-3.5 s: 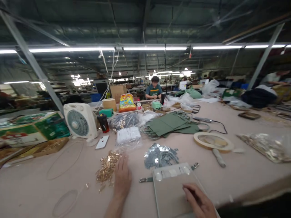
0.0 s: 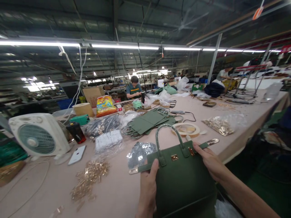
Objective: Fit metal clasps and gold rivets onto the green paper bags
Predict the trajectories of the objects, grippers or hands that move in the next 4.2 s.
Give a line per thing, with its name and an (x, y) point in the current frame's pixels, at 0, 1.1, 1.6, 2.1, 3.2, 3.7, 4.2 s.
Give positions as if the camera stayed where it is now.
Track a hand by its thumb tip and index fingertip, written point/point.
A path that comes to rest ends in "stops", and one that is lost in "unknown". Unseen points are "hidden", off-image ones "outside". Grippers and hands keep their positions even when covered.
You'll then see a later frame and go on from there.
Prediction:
green paper bag with handle and clasps: (182, 180) (178, 183) (173, 178) (182, 177) (134, 189) stops
left hand: (156, 159)/(156, 156) (147, 161)/(149, 161) (143, 156)/(146, 155) (151, 155)/(155, 155) (146, 197)/(142, 182) outside outside
right hand: (193, 143)/(188, 143) (184, 144)/(176, 149) (198, 188)/(184, 173) (202, 181)/(192, 176) unknown

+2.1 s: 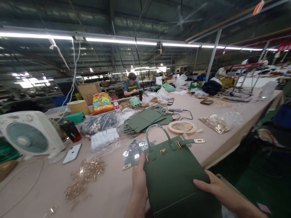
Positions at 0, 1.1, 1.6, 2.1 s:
green paper bag with handle and clasps: (176, 177) (127, 190) stops
left hand: (146, 153)/(150, 154) (141, 196)/(138, 181) outside outside

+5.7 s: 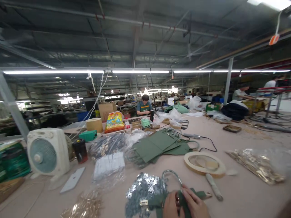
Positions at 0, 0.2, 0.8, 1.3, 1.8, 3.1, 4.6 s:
green paper bag with handle and clasps: (181, 207) outside outside outside outside outside outside
right hand: (183, 193)/(181, 188) (184, 192)/(180, 189) (179, 195)/(177, 196) (179, 196)/(176, 196) (180, 196)/(177, 196) (184, 206)/(177, 201) (182, 200)/(177, 200)

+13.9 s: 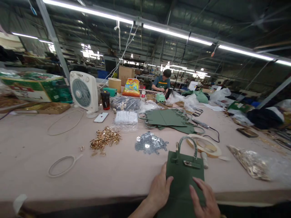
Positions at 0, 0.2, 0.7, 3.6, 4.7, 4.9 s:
thin white tape roll: (61, 166) (61, 166) (61, 166) (61, 166) (63, 168) (89, 164)
left hand: (171, 177)/(168, 161) (164, 173)/(166, 162) (162, 154)/(167, 147) (134, 163)/(136, 159) (75, 165)/(77, 159) (95, 169)/(98, 162)
right hand: (188, 185)/(188, 177) (175, 168)/(173, 165) (175, 165)/(174, 164) (167, 167)/(167, 165) (163, 164)/(164, 164) (162, 162)/(162, 161)

